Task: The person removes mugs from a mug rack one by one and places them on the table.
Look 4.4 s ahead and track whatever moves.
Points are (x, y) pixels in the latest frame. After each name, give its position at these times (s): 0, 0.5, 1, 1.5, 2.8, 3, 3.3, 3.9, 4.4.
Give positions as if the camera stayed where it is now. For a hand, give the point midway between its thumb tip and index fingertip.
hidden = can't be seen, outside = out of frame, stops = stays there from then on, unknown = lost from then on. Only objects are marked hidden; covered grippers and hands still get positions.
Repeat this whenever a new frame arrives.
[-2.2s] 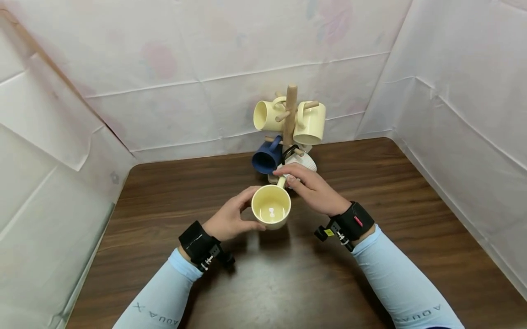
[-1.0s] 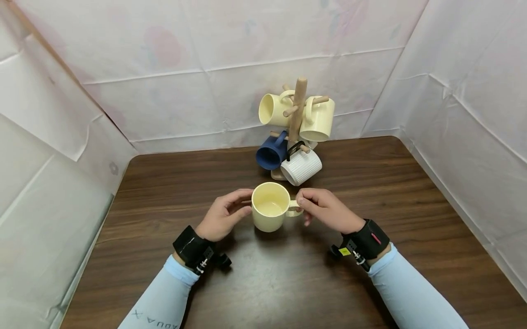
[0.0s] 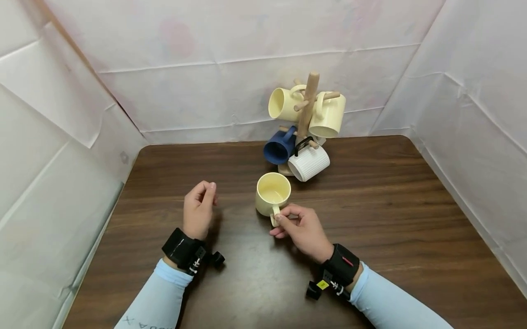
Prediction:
pale yellow mug: (273, 195) (256, 197) (217, 200) (196, 206) (152, 208) (164, 212) stops
left hand: (207, 191) (192, 193) (174, 183) (156, 175) (187, 185) (195, 187) (206, 191) (213, 195) (216, 198)
right hand: (268, 220) (253, 224) (218, 229) (193, 233) (183, 246) (186, 230) (225, 199) (241, 196) (247, 193)

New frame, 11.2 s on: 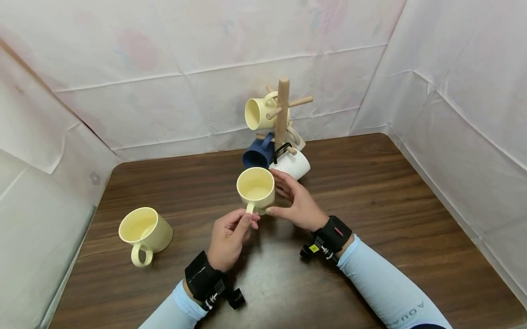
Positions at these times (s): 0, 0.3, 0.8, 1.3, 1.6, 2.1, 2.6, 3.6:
pale yellow mug: (256, 189) (246, 191) (228, 199) (207, 208) (193, 215) (184, 222) stops
left hand: (247, 218) (238, 220) (221, 228) (198, 235) (187, 240) (176, 245) (174, 243) (158, 254)
right hand: (262, 189) (273, 178) (268, 189) (267, 191) (266, 191) (266, 192) (266, 192) (291, 118)

